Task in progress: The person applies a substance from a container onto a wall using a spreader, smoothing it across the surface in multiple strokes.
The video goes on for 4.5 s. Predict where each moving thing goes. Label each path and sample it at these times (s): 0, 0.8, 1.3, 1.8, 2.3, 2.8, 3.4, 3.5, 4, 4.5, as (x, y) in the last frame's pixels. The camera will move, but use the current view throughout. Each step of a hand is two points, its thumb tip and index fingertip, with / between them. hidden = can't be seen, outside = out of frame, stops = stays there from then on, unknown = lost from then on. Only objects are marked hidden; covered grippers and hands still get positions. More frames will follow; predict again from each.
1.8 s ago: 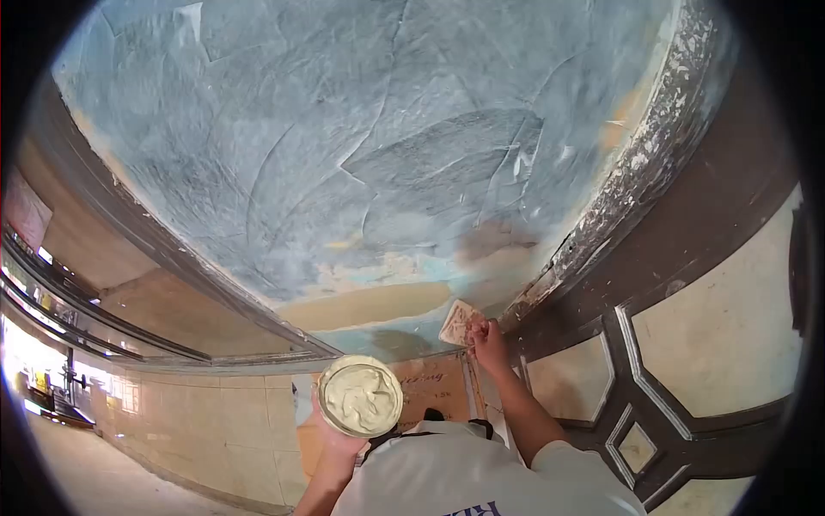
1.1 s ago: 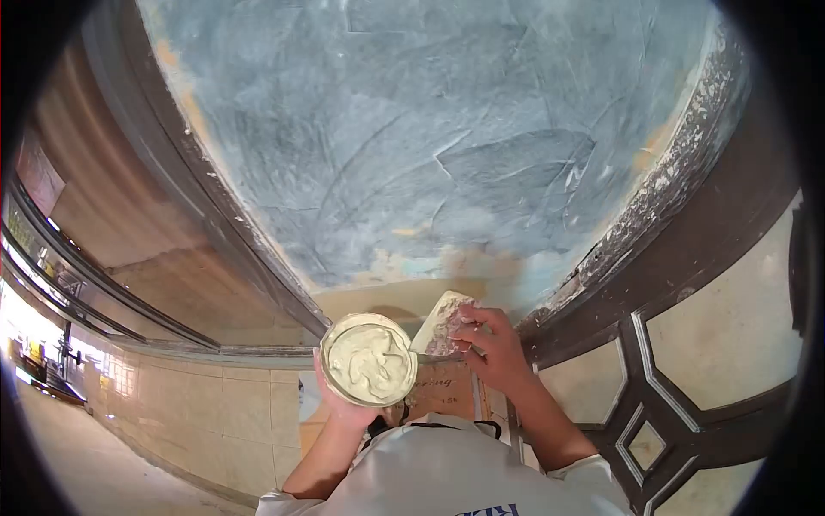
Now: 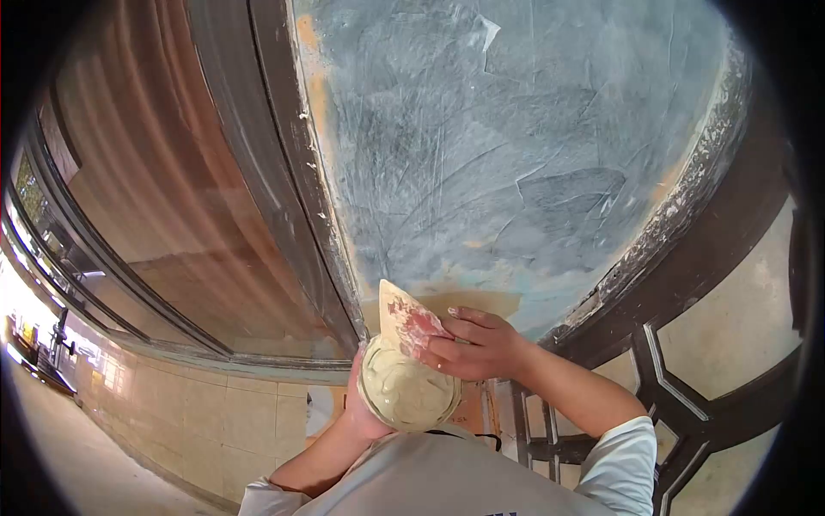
round tub of cream putty: (409, 384) (408, 381) (421, 385) (427, 385) (438, 376) (450, 366) (453, 364) (458, 361) stops
putty-covered red spreader: (409, 320) (458, 336) (501, 341) (517, 324) (497, 318) (498, 322) (496, 337) (496, 334) (505, 328) (509, 319)
left hand: (363, 344)/(412, 334) (365, 352)/(412, 344) (377, 360)/(423, 352) (385, 364)/(427, 354) (397, 353)/(438, 344) (449, 373)/(439, 340) (450, 362)/(444, 339) (444, 362)/(447, 335) (452, 359)/(457, 337) (433, 349)/(452, 334)
right hand: (439, 350)/(423, 353) (486, 345)/(487, 336) (514, 345)/(517, 343) (529, 323)/(531, 325) (508, 318)/(507, 322) (508, 318)/(505, 327) (503, 338)/(501, 345) (506, 336)/(505, 343) (517, 328)/(515, 340) (520, 321)/(516, 328)

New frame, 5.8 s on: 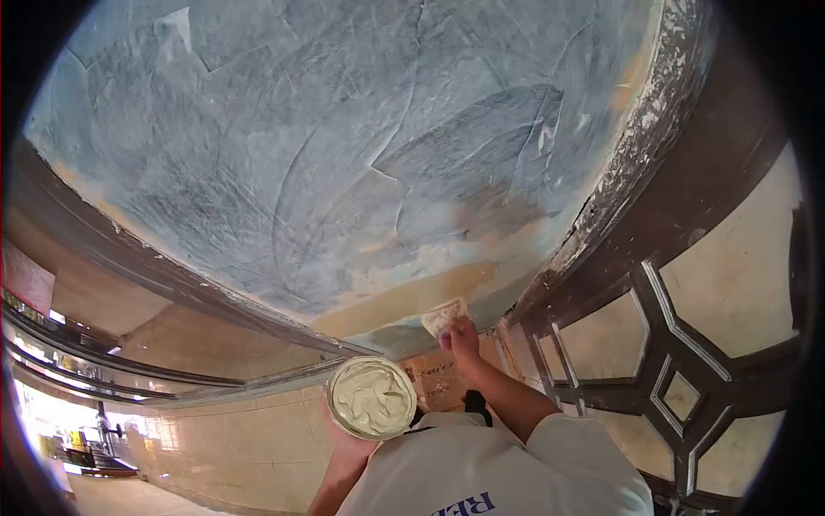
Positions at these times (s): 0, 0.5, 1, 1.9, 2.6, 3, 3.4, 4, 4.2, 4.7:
round tub of cream putty: (371, 397) (338, 409) (313, 414) (333, 415) (374, 408) (394, 405) (413, 401) (426, 397) (428, 396) (415, 393)
putty-covered red spreader: (445, 319) (416, 330) (399, 336) (368, 328) (449, 303) (477, 308) (497, 303) (495, 293) (495, 307) (481, 327)
left hand: (325, 390)/(362, 368) (297, 403)/(331, 382) (288, 417)/(307, 392) (290, 404)/(324, 388) (332, 398)/(364, 379) (354, 395)/(384, 376) (379, 406)/(402, 376) (382, 397)/(411, 372) (380, 395)/(414, 369) (365, 393)/(398, 365)
right hand: (449, 321)/(451, 320) (418, 335)/(423, 334) (402, 341)/(407, 342) (388, 334)/(392, 327) (464, 303)/(468, 304) (487, 305)/(489, 312) (503, 300)/(506, 305) (502, 291)/(507, 296) (504, 307)/(505, 314) (491, 327)/(496, 329)

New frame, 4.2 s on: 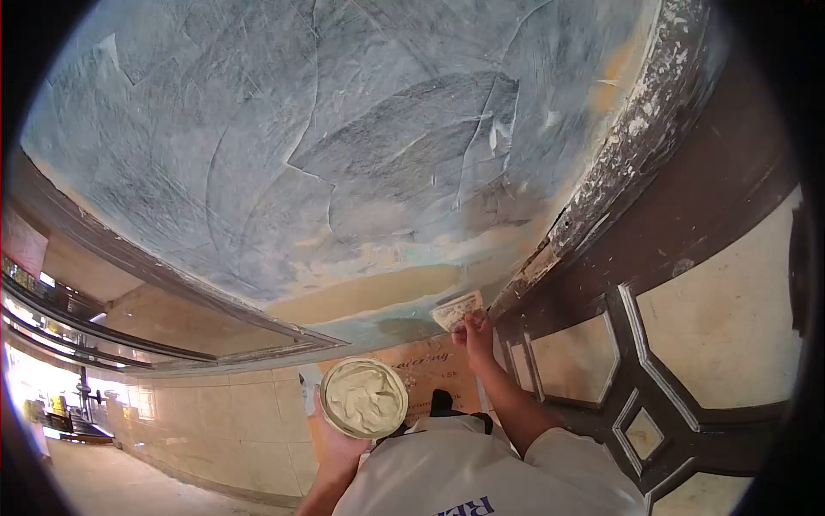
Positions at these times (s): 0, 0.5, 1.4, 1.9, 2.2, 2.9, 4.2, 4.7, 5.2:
round tub of cream putty: (363, 397) (352, 392) (258, 395) (242, 398) (249, 397) (258, 405) (296, 415) (298, 410) (252, 420)
putty-covered red spreader: (458, 312) (443, 330) (290, 354) (256, 403) (255, 397) (339, 372) (397, 316) (411, 319) (317, 313)
left hand: (315, 389)/(353, 368) (303, 385)/(339, 361) (216, 386)/(246, 362) (206, 387)/(231, 365) (211, 383)/(240, 365) (221, 385)/(254, 374) (258, 417)/(284, 386) (256, 399)/(290, 382) (220, 414)/(242, 394)
right hand: (466, 313)/(467, 321) (453, 332)/(459, 334) (326, 388)/(304, 384) (288, 417)/(263, 410) (283, 408)/(264, 396) (356, 375)/(360, 368) (409, 319)/(418, 317) (421, 324)/(426, 322) (324, 318)/(329, 320)

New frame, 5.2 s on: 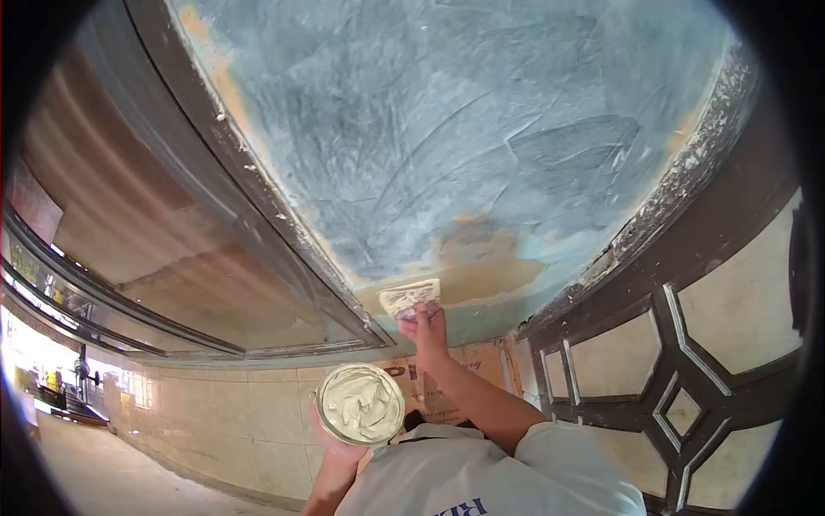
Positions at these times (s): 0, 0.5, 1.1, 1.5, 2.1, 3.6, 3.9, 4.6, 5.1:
round tub of cream putty: (360, 404) (327, 400) (328, 397) (330, 399) (327, 404) (404, 394) (424, 390) (471, 382) (468, 398)
putty-covered red spreader: (410, 299) (393, 306) (426, 297) (405, 313) (391, 314) (548, 290) (480, 307) (492, 321) (511, 283)
left hand: (319, 400)/(347, 376) (295, 394)/(321, 372) (292, 380)/(323, 368) (304, 387)/(324, 371) (319, 412)/(319, 375) (378, 387)/(400, 367) (375, 380)/(416, 357) (425, 375)/(462, 352) (432, 396)/(450, 375)
right hand: (419, 304)/(420, 307) (402, 311)/(405, 316) (437, 301)/(436, 306) (418, 312)/(419, 318) (405, 317)/(416, 317) (557, 293)/(561, 295) (493, 309)/(499, 307) (505, 323)/(509, 317) (522, 283)/(525, 284)

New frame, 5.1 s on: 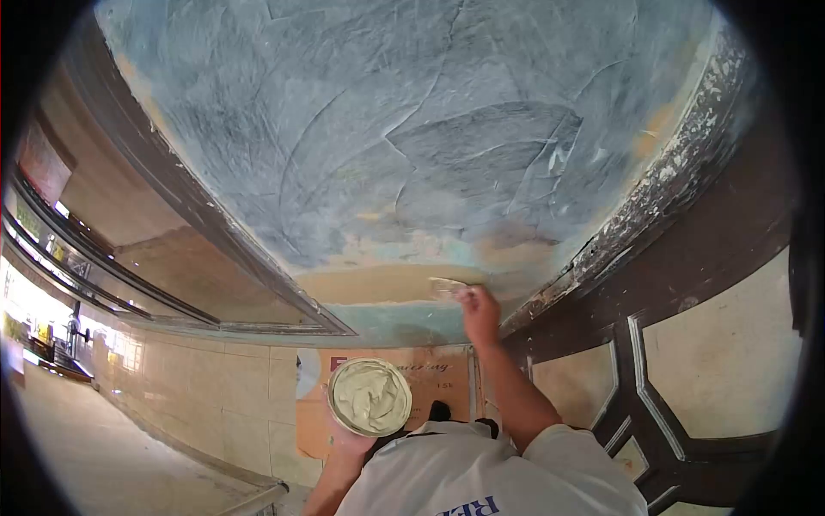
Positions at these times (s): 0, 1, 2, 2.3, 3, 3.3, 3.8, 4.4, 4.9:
round tub of cream putty: (369, 397) (263, 406) (242, 399) (250, 400) (282, 411) (305, 411) (330, 409) (360, 406) (362, 406)
putty-covered red spreader: (451, 289) (327, 296) (372, 316) (383, 313) (415, 313) (420, 292) (444, 299) (461, 316) (441, 322)
left hand: (330, 386)/(357, 370) (228, 389)/(261, 376) (212, 382)/(240, 372) (220, 383)/(249, 373) (246, 405)/(280, 385) (278, 411)/(305, 385) (286, 398)/(322, 382) (314, 393)/(353, 376) (317, 397)/(351, 378)
right hand: (462, 291)/(467, 293) (329, 303)/(332, 301) (379, 318)/(378, 320) (386, 319)/(385, 320) (418, 321)/(416, 323) (427, 293)/(425, 292) (450, 305)/(448, 305) (465, 321)/(463, 322) (450, 331)/(460, 317)

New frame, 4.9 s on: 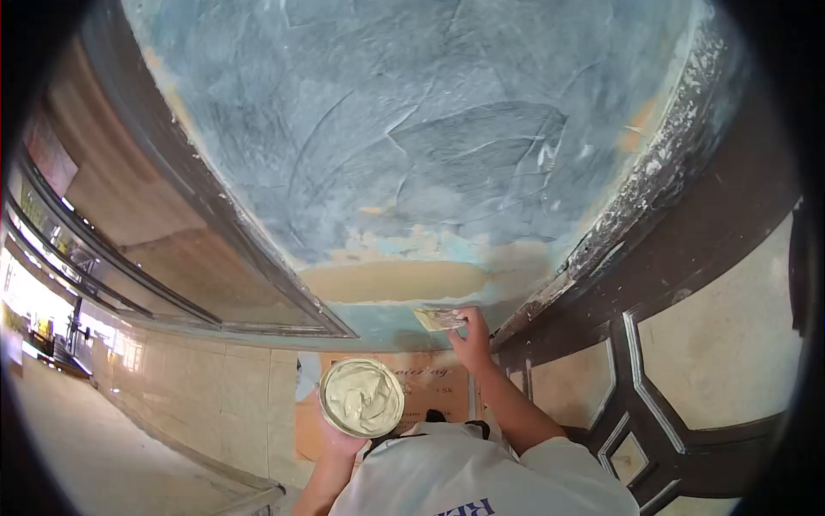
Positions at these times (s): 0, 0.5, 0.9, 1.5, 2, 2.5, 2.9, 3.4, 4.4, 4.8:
round tub of cream putty: (361, 397) (343, 383) (313, 384) (302, 388) (271, 379) (251, 355) (247, 348) (255, 349) (253, 348) (285, 361)
putty-covered red spreader: (440, 319) (415, 339) (395, 373) (363, 333) (370, 308) (317, 324) (292, 307) (254, 306) (264, 325) (363, 326)
left hand: (317, 387)/(351, 369) (294, 373)/(333, 351) (265, 375)/(303, 350) (254, 369)/(300, 350) (231, 364)/(264, 346) (210, 347)/(241, 318) (207, 343)/(234, 313) (216, 335)/(255, 313) (220, 327)/(252, 315) (248, 335)/(287, 327)
right hand: (449, 327)/(459, 314) (427, 334)/(429, 321) (393, 355)/(386, 352) (373, 322)/(373, 321) (394, 307)/(402, 299) (344, 340)/(331, 324) (315, 348)/(293, 337) (266, 349)/(244, 342) (281, 337)/(268, 323) (382, 330)/(385, 319)

